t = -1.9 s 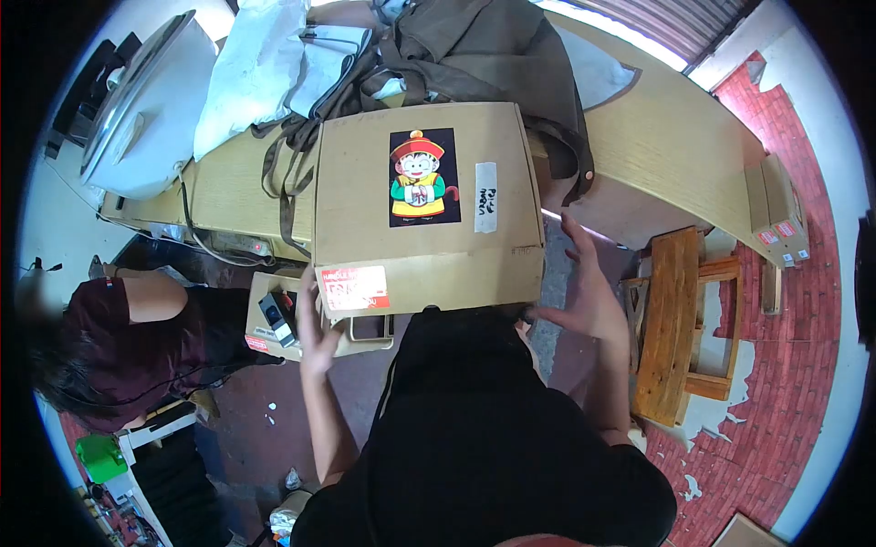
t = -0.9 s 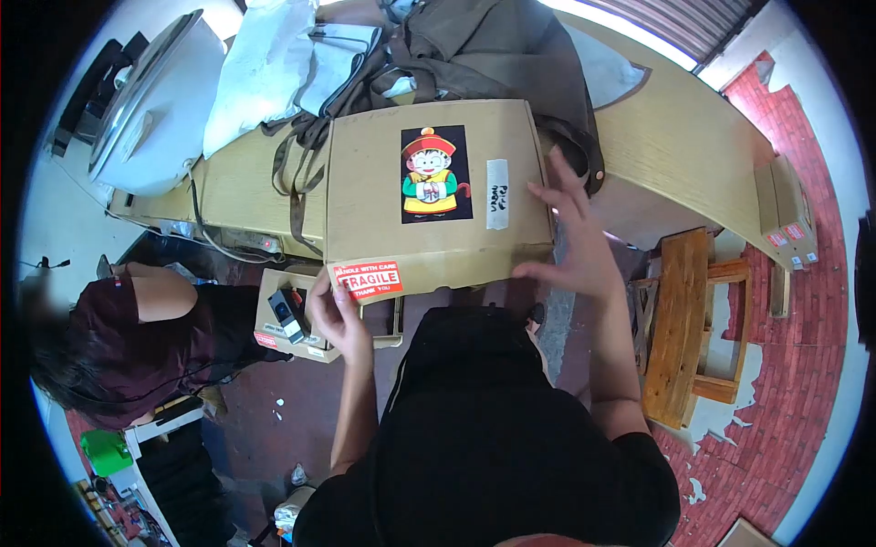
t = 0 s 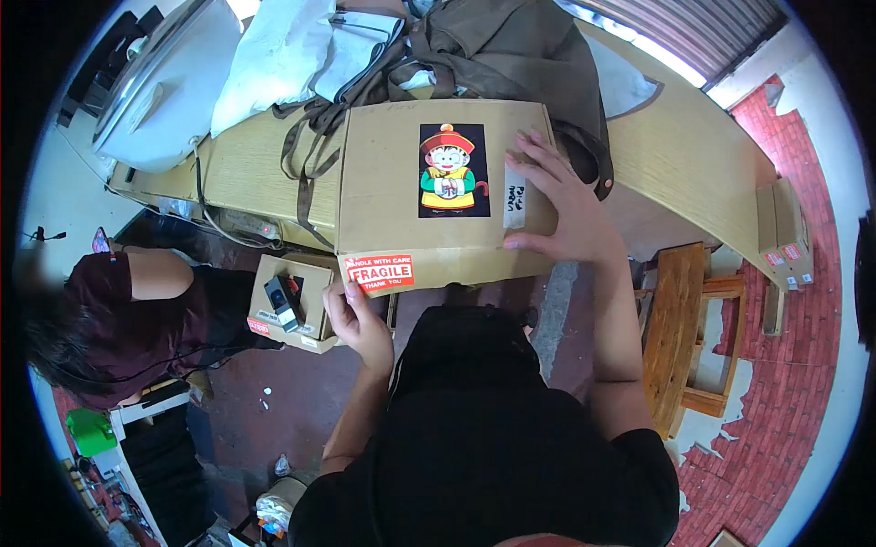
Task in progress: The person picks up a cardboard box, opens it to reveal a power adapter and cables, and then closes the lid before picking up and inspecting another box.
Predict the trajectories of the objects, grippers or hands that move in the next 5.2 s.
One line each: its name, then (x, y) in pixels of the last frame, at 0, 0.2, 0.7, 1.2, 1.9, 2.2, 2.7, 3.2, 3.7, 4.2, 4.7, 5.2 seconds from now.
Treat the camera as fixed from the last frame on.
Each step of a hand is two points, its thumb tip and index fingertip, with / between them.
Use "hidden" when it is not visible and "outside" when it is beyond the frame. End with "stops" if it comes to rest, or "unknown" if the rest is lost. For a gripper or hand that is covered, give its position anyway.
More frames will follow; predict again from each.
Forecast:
cardboard box with cartoon sticker and short white label: (446, 191) (444, 191) (445, 185) (448, 184) (481, 206) (517, 220) (778, 250) (804, 231) stops
left hand: (348, 285)/(358, 283) (347, 285)/(356, 277) (353, 261)/(345, 247) (369, 259)/(339, 229) (406, 296)/(379, 270) (395, 293)/(407, 284) (550, 245)/(535, 228) (549, 228)/(535, 202) (542, 222)/(530, 205) (545, 221)/(533, 206) (520, 259)/(523, 251) (323, 341)/(306, 347)

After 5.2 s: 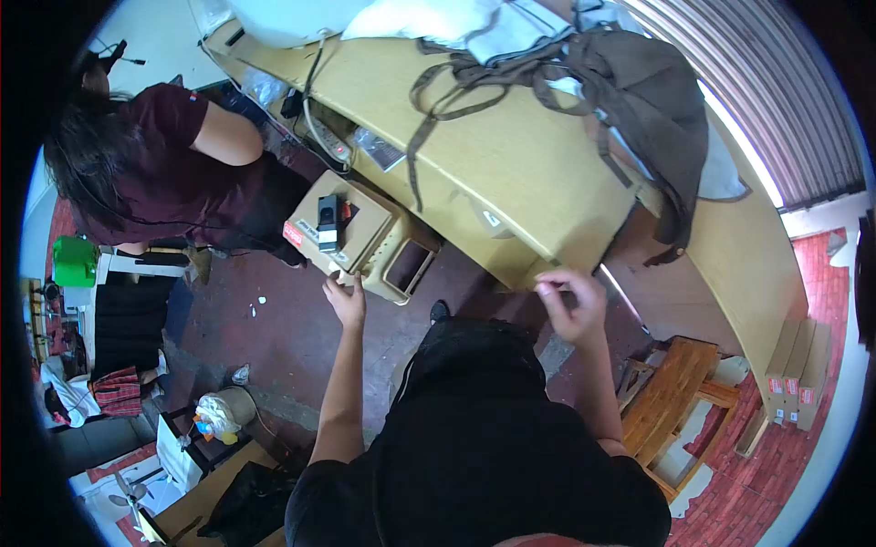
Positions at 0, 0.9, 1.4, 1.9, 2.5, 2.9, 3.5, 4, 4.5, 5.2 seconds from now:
cardboard box with cartoon sticker and long handwritten label: (338, 226) (338, 226) (338, 226) (338, 226) (338, 226) (341, 224) (347, 222) (350, 231) (351, 231) (370, 249)
small black and white device: (328, 223) (351, 209) hidden hidden hidden (404, 152) stops
left hand: (357, 274)/(337, 273) (363, 225)/(338, 220) (407, 186)/(393, 174) (410, 204)/(398, 194) (377, 208)/(361, 195) (337, 248)/(336, 260) (345, 251)/(346, 252) (338, 263)/(327, 285) (322, 222)/(302, 218) (332, 260)/(328, 270)
right hand: (541, 284)/(542, 279) (515, 215)/(521, 198) (531, 195)/(541, 185) (534, 207)/(545, 198) (532, 202)/(542, 196) (529, 200)/(541, 194) (506, 213)/(510, 208) (384, 241)/(406, 241) (373, 252)/(386, 245) (403, 250)/(416, 238)

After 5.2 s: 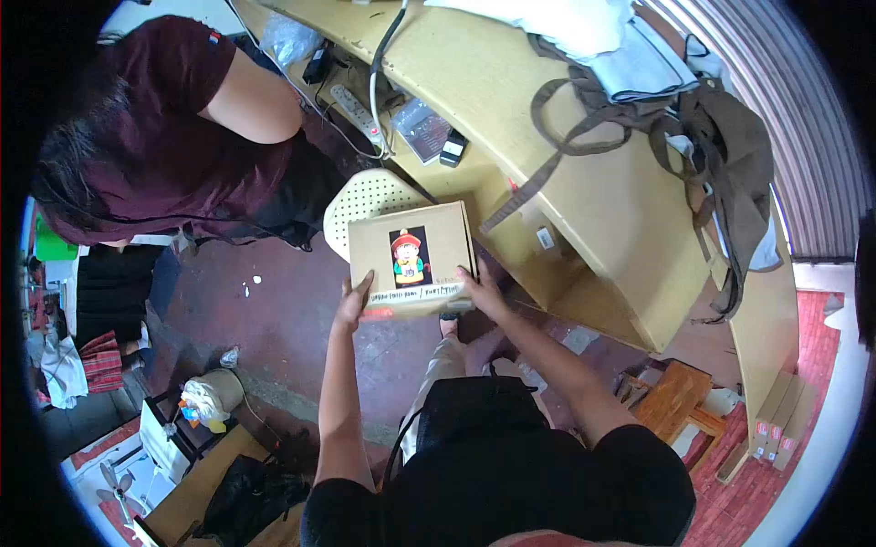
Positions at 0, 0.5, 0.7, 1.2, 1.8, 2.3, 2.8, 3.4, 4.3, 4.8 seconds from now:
cardboard box with cartoon sticker and long handwritten label: (411, 260) (463, 337) (582, 322) (668, 255) (694, 279) (697, 257) (691, 247) (688, 279) (678, 292) (675, 285)
left hand: (370, 272)/(357, 276) (353, 407)/(331, 361) (452, 392)/(437, 340) (647, 246)/(618, 210) (657, 286)/(637, 215) (767, 153)/(683, 120) (827, 120)/(756, 91) (640, 273)/(641, 175) (580, 323)/(608, 264) (590, 295)/(596, 256)
right hand: (456, 270)/(467, 255) (562, 390)/(583, 324) (677, 370)/(676, 327) (722, 318)/(708, 304) (730, 365)/(746, 341) (817, 311)/(810, 289) (843, 257)/(820, 240) (737, 358)/(737, 342) (713, 377)/(700, 364) (708, 374)/(701, 361)

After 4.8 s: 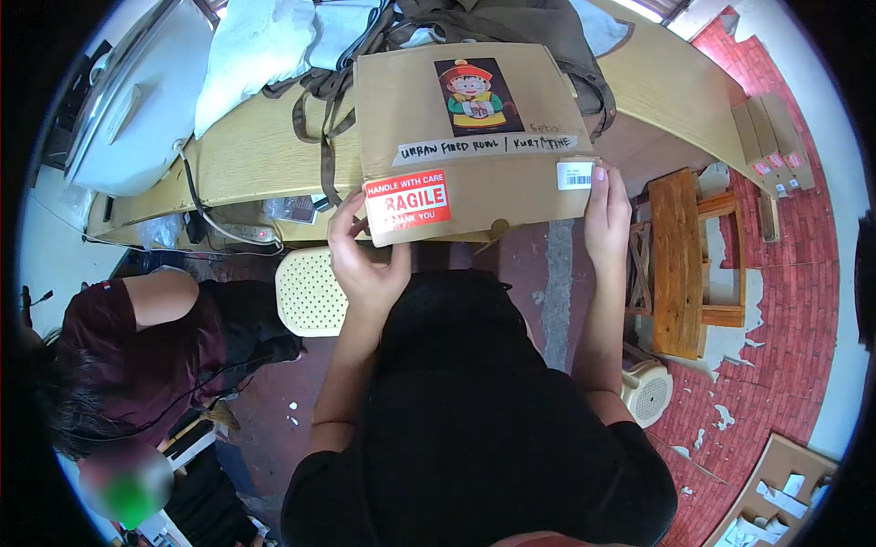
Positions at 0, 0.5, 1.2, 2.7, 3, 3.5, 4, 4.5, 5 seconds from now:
cardboard box with cartoon sticker and long handwritten label: (474, 139) (469, 140) (468, 135) (460, 133) (458, 133) (458, 131) (461, 116) (463, 97) (462, 110)
left hand: (396, 220)/(360, 196) (392, 224)/(371, 195) (403, 190)/(389, 158) (394, 205)/(384, 154) (379, 181)/(373, 134) (358, 181)/(380, 138) (343, 97)/(350, 61) (326, 55)/(340, 37) (326, 93)/(343, 64)
right hand: (602, 170)/(591, 166) (602, 162)/(581, 164) (563, 190)/(587, 139) (563, 210)/(556, 138) (564, 208)/(560, 140) (553, 203)/(557, 139) (608, 123)/(633, 68) (396, 164)/(386, 147) (367, 163)/(370, 130)

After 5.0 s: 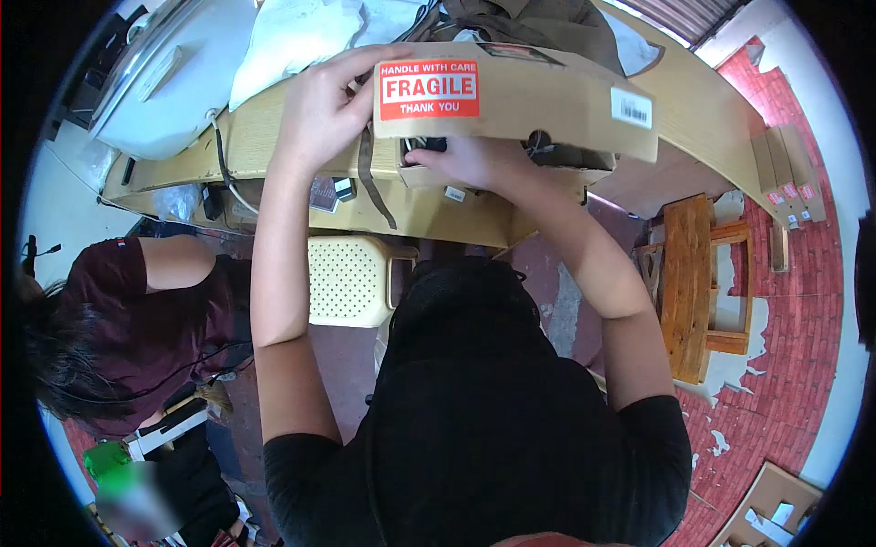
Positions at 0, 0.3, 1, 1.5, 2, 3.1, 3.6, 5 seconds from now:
cardboard box with cartoon sticker and long handwritten label: (509, 109) (513, 118) (519, 117) (514, 95) (501, 98) (511, 140) (512, 133) (655, 232)
left hand: (384, 75)/(401, 50) (391, 107)/(408, 77) (422, 138)/(407, 114) (418, 103)/(406, 89) (409, 143)/(416, 110) (411, 181)/(426, 137) (413, 189)/(424, 142) (540, 220)/(529, 168)
right hand: (412, 149)/(417, 118) (437, 159)/(436, 131) (618, 155)/(674, 153) (445, 171)/(435, 166) (490, 154)/(487, 136) (607, 208)/(620, 196) (587, 213)/(621, 148) (740, 279)/(723, 256)

